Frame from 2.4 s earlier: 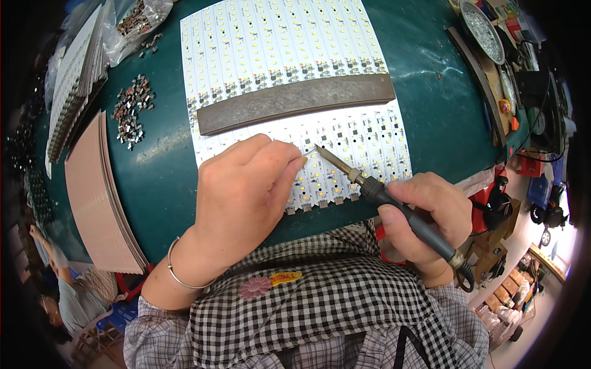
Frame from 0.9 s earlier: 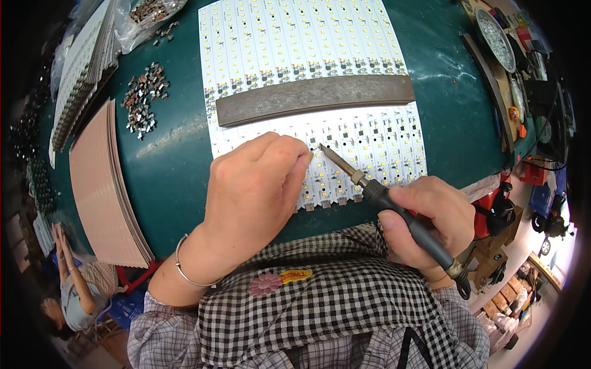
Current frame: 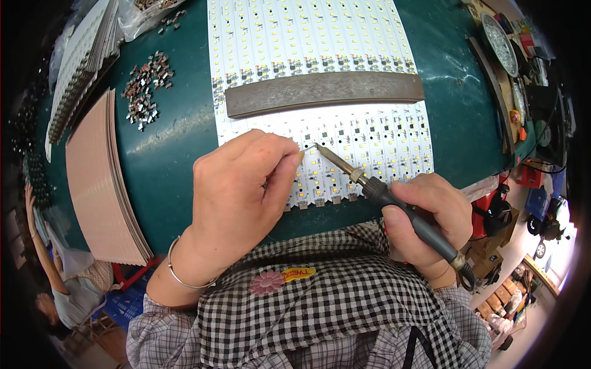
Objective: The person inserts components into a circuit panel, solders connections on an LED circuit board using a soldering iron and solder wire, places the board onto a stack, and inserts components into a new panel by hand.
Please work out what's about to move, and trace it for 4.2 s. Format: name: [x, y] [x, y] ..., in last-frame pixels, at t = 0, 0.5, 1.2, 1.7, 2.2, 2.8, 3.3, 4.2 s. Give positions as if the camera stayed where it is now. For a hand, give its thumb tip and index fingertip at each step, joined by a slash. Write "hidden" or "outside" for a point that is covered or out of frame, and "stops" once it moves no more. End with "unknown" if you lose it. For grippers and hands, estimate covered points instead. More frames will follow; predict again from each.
soldering iron with dark handle: [390, 202] [386, 201] [395, 197] [429, 181] [527, 134] [408, 196] [391, 197] [382, 205]
thin solder wire: [306, 149] [307, 146] [308, 145] [262, 161] [235, 158] [304, 153] [305, 146] [283, 155]
left hand: [290, 156]/[289, 156] [293, 152]/[294, 151] [293, 153]/[297, 149] [272, 151]/[268, 156] [219, 161]/[209, 161] [287, 161]/[288, 158] [292, 155]/[293, 152] [266, 165]/[264, 166]
right hand: [378, 216]/[398, 187] [374, 216]/[393, 190] [386, 210]/[403, 185] [430, 184]/[447, 163] [522, 109]/[528, 106] [400, 203]/[420, 187] [380, 208]/[399, 191] [365, 221]/[393, 197]

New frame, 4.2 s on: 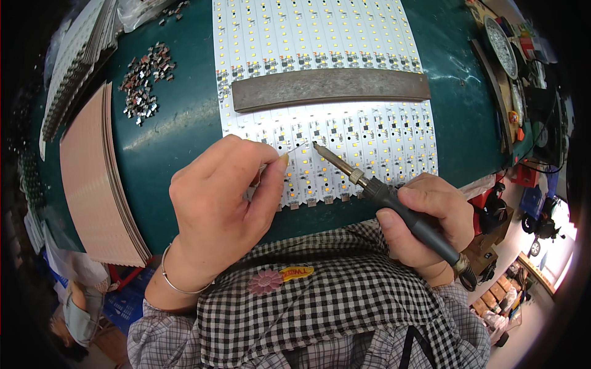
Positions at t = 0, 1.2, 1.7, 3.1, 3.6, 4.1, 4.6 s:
soldering iron with dark handle: [390, 202] [374, 206] [393, 196] [511, 124] [405, 122] [399, 122] [413, 166]
thin solder wire: [291, 151] [301, 149] [293, 151] [292, 151] [300, 148] [300, 148] [278, 159]
left hand: [272, 161]/[272, 162] [284, 156]/[284, 155] [272, 159]/[272, 158] [276, 158]/[275, 156] [281, 157]/[282, 158] [280, 157]/[283, 157] [258, 171]/[258, 169]
right hand: [372, 218]/[401, 194] [362, 219]/[386, 201] [380, 210]/[407, 188] [530, 132]/[526, 108] [412, 135]/[408, 106] [407, 142]/[403, 109] [406, 191]/[440, 151]

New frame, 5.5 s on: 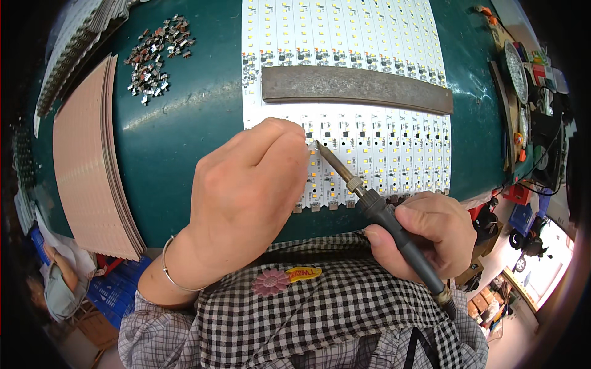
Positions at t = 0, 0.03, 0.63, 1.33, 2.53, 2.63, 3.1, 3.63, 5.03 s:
soldering iron with dark handle: [381, 215] [382, 215] [495, 171] [433, 189] [404, 193] [403, 193] [436, 168] [378, 209] [531, 129]
thin solder wire: [309, 146] [309, 146] [310, 147] [311, 148] [311, 146] [311, 144] [279, 149] [291, 149] [258, 154]
left hand: [291, 164]/[296, 153] [291, 163]/[296, 153] [277, 163]/[282, 156] [293, 152]/[297, 153] [291, 150]/[298, 148] [293, 151]/[300, 149] [261, 155]/[260, 155] [273, 156]/[273, 157] [244, 161]/[236, 161]
right hand: [362, 235]/[398, 215] [362, 234]/[399, 214] [492, 164]/[507, 156] [442, 198]/[456, 174] [398, 205]/[418, 183] [396, 202]/[415, 182] [433, 206]/[455, 166] [361, 224]/[389, 200] [527, 106]/[535, 108]

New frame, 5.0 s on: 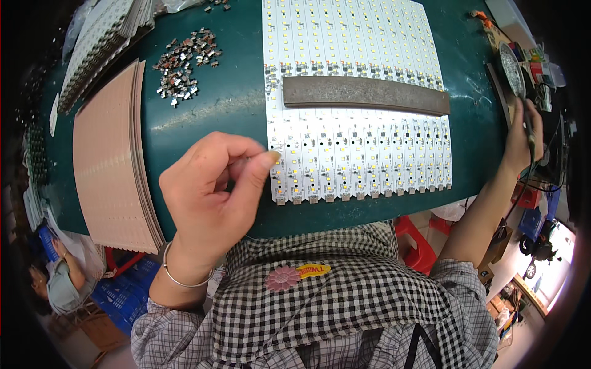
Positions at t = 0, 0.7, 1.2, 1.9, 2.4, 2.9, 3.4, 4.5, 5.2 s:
soldering iron with dark handle: [528, 125] [374, 200] [363, 200] [383, 194] [354, 203] [347, 201] [345, 205] [519, 124] [403, 64]
thin solder wire: [278, 150] [288, 149] [288, 147] [279, 144] [276, 149] [276, 148] [279, 147] hidden [265, 130]
flat dark metal bar: [369, 93] [369, 93] [369, 93] [369, 93] [369, 93] [369, 93] [369, 93] [369, 93] [352, 93]
left hand: [266, 156]/[259, 156] [272, 155]/[271, 157] [275, 156]/[276, 147] [266, 152]/[261, 152] [260, 158]/[260, 161] [264, 157]/[262, 157] [266, 152]/[267, 152] [261, 163]/[262, 160] [278, 130]/[263, 125]
right hand: [523, 102]/[531, 104] [367, 219]/[384, 197] [356, 214]/[371, 193] [373, 217]/[396, 188] [349, 224]/[366, 198] [341, 217]/[358, 192] [340, 218]/[354, 196] [521, 107]/[528, 96] [386, 119]/[396, 94]

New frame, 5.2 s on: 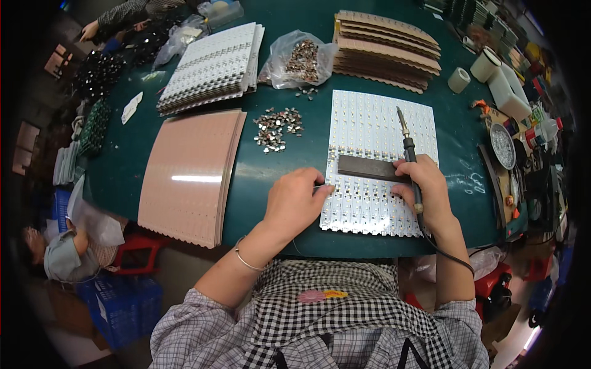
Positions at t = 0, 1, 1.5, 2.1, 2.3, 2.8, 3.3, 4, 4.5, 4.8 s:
soldering iron with dark handle: [409, 152] [473, 206] [478, 167] [476, 187] [479, 186] [477, 186] [518, 214] [517, 181] [477, 175] [480, 177]
white LED circuit panel with copper-pink back: [380, 163] [392, 152] [385, 191] [370, 249] [369, 252] [367, 250] [409, 154] [418, 125] [404, 192] [405, 200]
flat dark metal bar: [377, 170] [468, 171] stops
left hand: [327, 189]/[318, 183] [341, 185]/[339, 169] [310, 167]/[310, 161] [304, 185]/[306, 178] [305, 183]/[306, 177] [303, 183]/[301, 174] [295, 125]/[283, 117] [324, 175]/[282, 125] [329, 186]/[330, 168] [323, 194]/[330, 182]
right hand: [397, 189]/[403, 171] [464, 188]/[469, 177] [458, 187]/[467, 182] [441, 215]/[449, 204] [442, 213]/[450, 203] [447, 204]/[456, 194] [499, 190]/[516, 181] [484, 175]/[497, 176] [461, 195]/[458, 181] [458, 199]/[460, 184]

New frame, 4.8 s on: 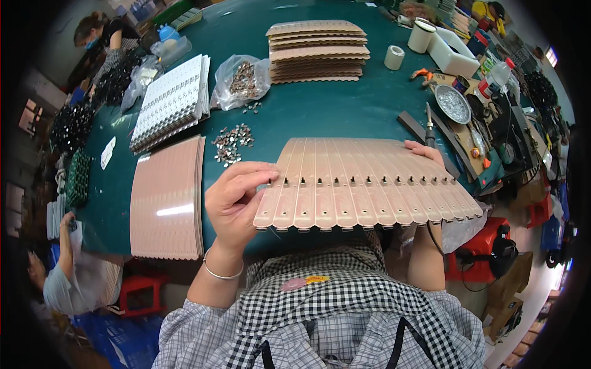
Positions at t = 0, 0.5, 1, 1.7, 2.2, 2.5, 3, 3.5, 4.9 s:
soldering iron with dark handle: [429, 137] [428, 132] [427, 133] [429, 134] [429, 135] [430, 133] [430, 134] [430, 132] [459, 208]
left hand: [271, 185]/[271, 173] [268, 187]/[263, 169] [258, 187]/[254, 168] [264, 180]/[260, 162] [277, 180]/[267, 161] [278, 181]/[266, 159] [299, 190]/[285, 157] [279, 186]/[259, 157] [308, 227]/[313, 209]
right hand: [412, 163]/[412, 149] [413, 165]/[410, 150] [404, 168]/[408, 152] [410, 168]/[410, 152] [411, 164]/[412, 149] [410, 164]/[412, 150] [416, 161]/[414, 149] [412, 164]/[415, 147] [450, 221]/[456, 189]

